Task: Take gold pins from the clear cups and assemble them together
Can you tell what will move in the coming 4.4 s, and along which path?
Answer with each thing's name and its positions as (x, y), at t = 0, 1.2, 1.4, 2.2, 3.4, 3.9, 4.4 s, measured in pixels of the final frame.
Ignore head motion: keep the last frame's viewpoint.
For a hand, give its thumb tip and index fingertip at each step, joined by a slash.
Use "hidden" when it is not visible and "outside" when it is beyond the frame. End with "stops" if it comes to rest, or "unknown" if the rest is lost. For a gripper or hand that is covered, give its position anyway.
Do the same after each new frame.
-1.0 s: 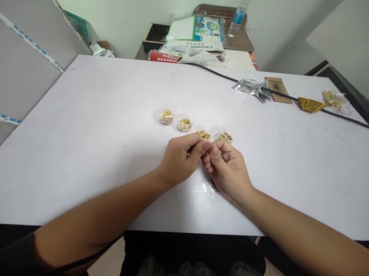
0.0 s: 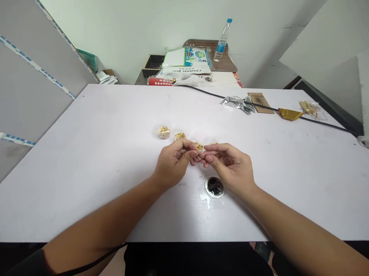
thin gold pin assembly: (202, 156) (201, 164) (200, 166) (201, 169) (200, 168) (200, 168) (199, 164)
left hand: (198, 149)/(195, 152) (198, 162)/(196, 167) (198, 164)/(194, 170) (199, 168)/(196, 174) (197, 168)/(196, 173) (198, 168)/(196, 173) (197, 163)/(195, 170)
right hand: (205, 156)/(205, 150) (204, 166)/(203, 170) (204, 166)/(203, 170) (205, 168)/(203, 173) (204, 170)/(200, 172) (203, 169)/(201, 173) (202, 166)/(202, 168)

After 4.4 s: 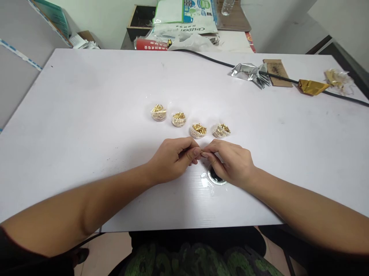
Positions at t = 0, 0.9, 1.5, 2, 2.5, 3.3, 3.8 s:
thin gold pin assembly: (201, 151) (204, 152) (206, 160) (206, 165) stops
left hand: (200, 151)/(197, 158) (202, 153)/(198, 162) (203, 161)/(199, 170) (204, 166)/(200, 173) (203, 168)/(200, 174) (204, 170)/(204, 175) (204, 167)/(203, 173)
right hand: (206, 154)/(205, 156) (209, 154)/(207, 162) (209, 164)/(208, 176) (210, 169)/(213, 181) (211, 170)/(212, 180) (210, 171)/(212, 181) (210, 168)/(212, 178)

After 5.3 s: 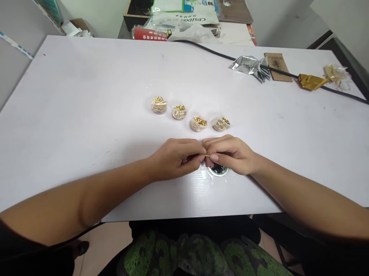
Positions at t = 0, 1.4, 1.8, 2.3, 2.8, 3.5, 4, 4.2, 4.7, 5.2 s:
thin gold pin assembly: (208, 156) (204, 155) (199, 152) (198, 151) (204, 146) (202, 145) stops
small gold pin: hidden hidden hidden (182, 98) (201, 135) (199, 140) (199, 141) (199, 141) (199, 138) (199, 138)
left hand: (201, 158)/(202, 164) (179, 94)/(181, 100) (174, 106)/(177, 109) (177, 96)/(181, 99) (203, 133)/(201, 137) (205, 137)/(201, 136) (205, 138)/(201, 133) (206, 138)/(200, 133) (203, 138)/(196, 130) (204, 136)/(196, 130)
right hand: (210, 157)/(211, 168) (207, 156)/(207, 156) (206, 153)/(200, 155) (204, 152)/(198, 152) (207, 147)/(207, 150) (205, 147)/(205, 149) (208, 146)/(206, 149) (208, 147)/(204, 149) stops

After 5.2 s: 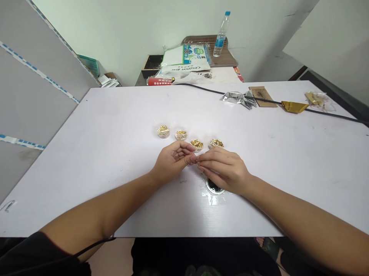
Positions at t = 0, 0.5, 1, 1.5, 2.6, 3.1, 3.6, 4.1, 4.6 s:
left hand: (198, 156)/(193, 151) (199, 162)/(202, 156) (197, 159)/(200, 157) (199, 160)/(195, 164) (190, 160)/(190, 167) (188, 161)/(189, 168) (190, 161)/(191, 166) (193, 160)/(191, 166) (194, 160)/(192, 166)
right hand: (202, 168)/(198, 168) (203, 166)/(200, 166) (206, 161)/(204, 164) (203, 167)/(205, 172) (202, 167)/(207, 173) (201, 168)/(206, 176) (201, 167)/(200, 173) (200, 165)/(198, 173) (196, 164)/(201, 177)

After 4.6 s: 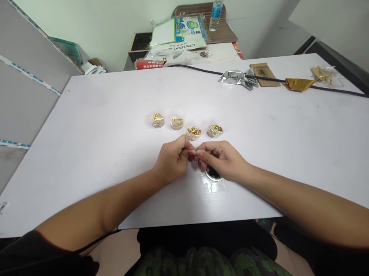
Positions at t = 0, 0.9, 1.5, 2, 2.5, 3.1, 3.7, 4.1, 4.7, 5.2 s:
small gold pin: (193, 151) (197, 150) (196, 150) (195, 148) (196, 149) (195, 150) (196, 151) (196, 152) (199, 156) (199, 157)
left hand: (192, 149)/(191, 155) (197, 151)/(197, 151) (195, 151)/(193, 154) (194, 147)/(192, 153) (195, 152)/(193, 154) (194, 154)/(191, 157) (193, 154)/(191, 157) (193, 155)/(192, 158) (194, 158)/(193, 163) (193, 158)/(193, 163)
right hand: (194, 152)/(200, 166) (196, 150)/(200, 160) (198, 151)/(200, 158) (201, 149)/(201, 157) (201, 151)/(200, 158) (201, 153)/(204, 161) (201, 154)/(206, 162) (201, 154)/(208, 162) (205, 159)/(208, 166) (206, 159)/(208, 166)

